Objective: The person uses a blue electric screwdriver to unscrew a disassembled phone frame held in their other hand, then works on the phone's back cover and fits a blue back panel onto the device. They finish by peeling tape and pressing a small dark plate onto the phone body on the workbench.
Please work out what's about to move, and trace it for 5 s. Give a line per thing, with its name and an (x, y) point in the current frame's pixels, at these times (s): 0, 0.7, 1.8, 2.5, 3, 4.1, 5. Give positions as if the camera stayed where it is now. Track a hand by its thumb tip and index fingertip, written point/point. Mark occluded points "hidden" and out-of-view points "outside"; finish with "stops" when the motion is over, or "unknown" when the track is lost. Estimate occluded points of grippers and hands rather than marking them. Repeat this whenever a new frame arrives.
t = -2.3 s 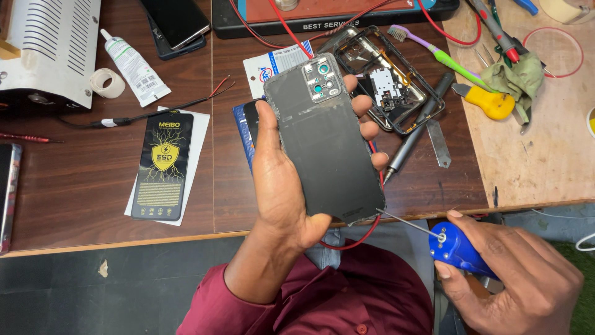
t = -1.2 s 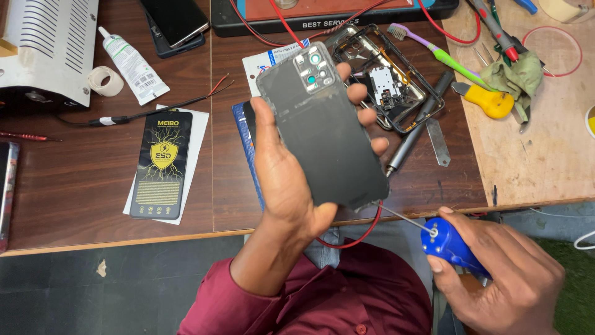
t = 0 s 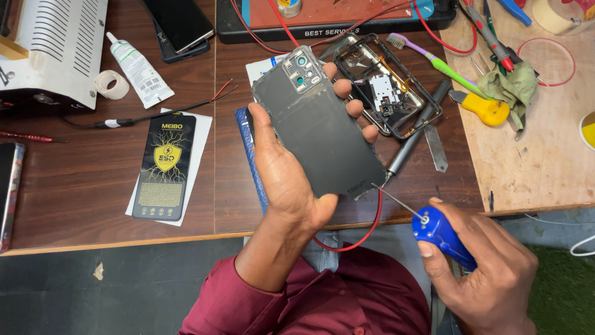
blue electric screwdriver: (441, 236) (436, 239) (434, 241) (433, 243) (432, 244) (431, 248) (433, 249)
right hand: (420, 236)/(438, 201) (416, 238)/(433, 203) (414, 241)/(431, 205) (413, 244)/(429, 208) (411, 246)/(429, 210) (411, 251)/(427, 213) (413, 253)/(429, 215)

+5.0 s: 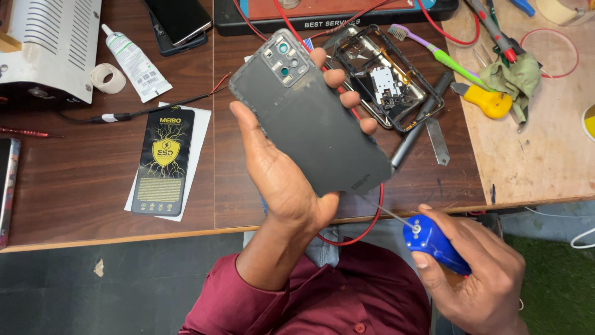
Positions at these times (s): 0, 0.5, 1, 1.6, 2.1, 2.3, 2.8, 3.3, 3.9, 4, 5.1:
phone back panel, blue outside and black inside: (310, 114) (313, 114) (300, 176) (285, 182) (291, 183) (297, 178) (301, 180) (295, 188) (303, 178) (303, 179) (381, 273)
blue electric screwdriver: (434, 243) (431, 239) (420, 249) (415, 251) (386, 261) (410, 269) (373, 271) (365, 286) (343, 318) (364, 300) (535, 146)
left hand: (227, 106)/(317, 60) (228, 105)/(320, 59) (211, 94)/(272, 167) (229, 117)/(253, 183) (233, 119)/(257, 184) (237, 121)/(264, 180) (243, 152)/(279, 184) (235, 156)/(273, 186) (251, 147)/(284, 173) (250, 153)/(283, 178) (375, 242)/(427, 268)
right hand: (414, 247)/(430, 208) (411, 240)/(426, 204) (401, 251)/(414, 211) (394, 253)/(410, 216) (372, 269)/(384, 235) (391, 273)/(402, 230) (358, 275)/(367, 229) (353, 295)/(353, 246) (339, 327)/(331, 273) (353, 318)/(348, 260) (517, 147)/(512, 161)

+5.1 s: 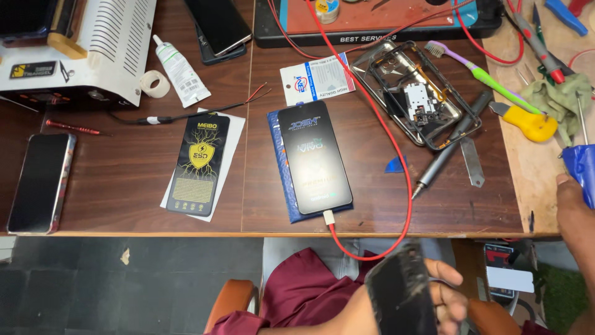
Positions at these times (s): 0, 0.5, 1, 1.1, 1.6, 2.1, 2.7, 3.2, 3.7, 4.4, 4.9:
phone back panel, blue outside and black inside: (402, 293) (339, 262) (275, 223) (273, 222) (269, 223) (259, 225) (276, 218) (272, 220) (280, 215) (280, 215) (295, 215)
blue electric screwdriver: (582, 172) (589, 173) outside stops
small dark panel fragment: hidden hidden hidden hidden hidden hidden (425, 161) (383, 168) (383, 168) (384, 169) (420, 173)
left hand: (397, 260)/(452, 293) (263, 209)/(366, 202) (209, 173)/(305, 155) (215, 171)/(304, 155) (217, 173)/(300, 155) (208, 174)/(289, 154) (218, 168)/(300, 155) (219, 170)/(294, 156) (227, 165)/(309, 155) (221, 163)/(306, 150) (255, 156)/(309, 150)
right hand: (560, 171)/(553, 186) (552, 183)/(560, 178) (400, 177)/(398, 159) (400, 181)/(397, 158) (410, 176)/(402, 162) (400, 154)/(406, 147) (453, 150)/(433, 151) (429, 156)/(426, 148) (412, 177)/(418, 174) (401, 170)/(391, 151) (430, 183)/(418, 159)

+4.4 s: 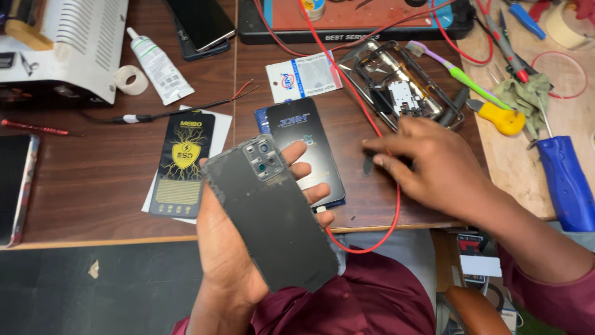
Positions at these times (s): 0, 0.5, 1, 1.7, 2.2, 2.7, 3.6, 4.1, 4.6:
phone back panel, blue outside and black inside: (271, 214) (287, 212) (343, 170) (372, 202) (392, 212) (361, 191) (375, 175) (384, 181) (375, 189)
masking tape roll: (570, 25) (570, 25) (570, 25) (570, 25) (570, 25) (570, 25) (570, 25) (571, 18) (593, 14)
grey pen-shaped screwdriver: (452, 110) (452, 110) (452, 110) (452, 110) (452, 110) (464, 138) (479, 137) stops
small dark panel fragment: (368, 165) (403, 167) hidden hidden (486, 133) stops
left hand: (208, 163)/(294, 148) (244, 154)/(298, 147) (325, 151)/(310, 127) (364, 187)/(334, 128) (376, 202)/(353, 156) (350, 187)/(323, 137) (369, 181)/(374, 151) (393, 254)/(409, 198) (367, 238)/(381, 224)
right hand: (384, 165)/(374, 147) (412, 177)/(400, 154) (420, 222)/(412, 206) (434, 197)/(428, 187) (464, 170)/(455, 153) (408, 192)/(409, 174) (535, 53)/(556, 45) (560, 11)/outside outside

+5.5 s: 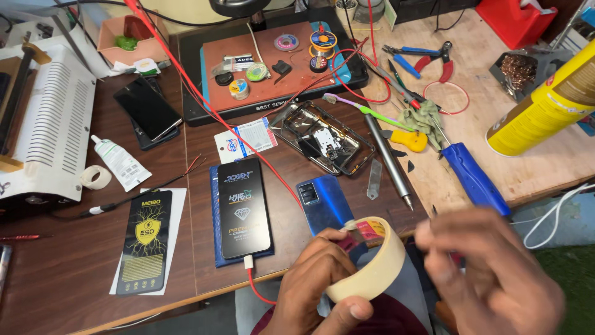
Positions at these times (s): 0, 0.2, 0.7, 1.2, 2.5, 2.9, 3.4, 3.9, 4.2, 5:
masking tape roll: (365, 260) (360, 250) (341, 238) (337, 231) (335, 204) (320, 189) (328, 198) (334, 207) (337, 204) (349, 208)
left hand: (369, 308)/(346, 292) (389, 310)/(358, 280) (379, 287)/(363, 266) (376, 276)/(358, 259) (361, 245)/(350, 231) (332, 223)/(326, 206) (351, 239)/(346, 223) (353, 254)/(353, 230) (354, 249)/(353, 226) (351, 249)/(346, 234)
right hand: (429, 255)/(427, 238) (388, 278)/(419, 271) (396, 274)/(426, 260) (382, 260)/(420, 242) (379, 219)/(397, 202) (387, 210)/(394, 194) (374, 213)/(377, 202) (365, 222)/(383, 214) (380, 226)/(387, 210) (401, 238)/(404, 233)

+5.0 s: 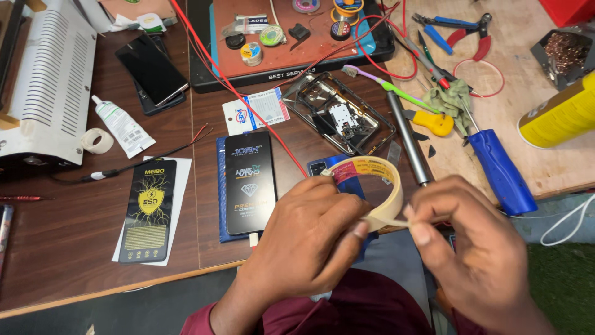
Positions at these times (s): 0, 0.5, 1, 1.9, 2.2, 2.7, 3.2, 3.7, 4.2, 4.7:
masking tape roll: (363, 193) (352, 184) (354, 185) (361, 183) (366, 185) (334, 169) stops
strip of masking tape: (395, 222) (395, 201) (391, 203) (386, 218) (382, 233) (409, 249) (379, 250) (373, 246) (369, 248) (369, 249)
left hand: (362, 236)/(359, 220) (362, 220)/(360, 203) (363, 216)/(357, 210) (357, 206)/(351, 207) (355, 218)/(359, 213) (337, 205)/(342, 188) (369, 279)/(363, 239) (345, 274)/(355, 254) (346, 272)/(353, 256) (348, 276)/(358, 258)
right hand: (416, 228)/(419, 223) (408, 212)/(421, 189) (410, 211)/(454, 175) (409, 237)/(464, 222) (393, 260)/(451, 273) (423, 238)/(450, 201) (391, 242)/(396, 204) (379, 239)/(384, 201) (375, 239)/(380, 203) (373, 240)/(378, 203)

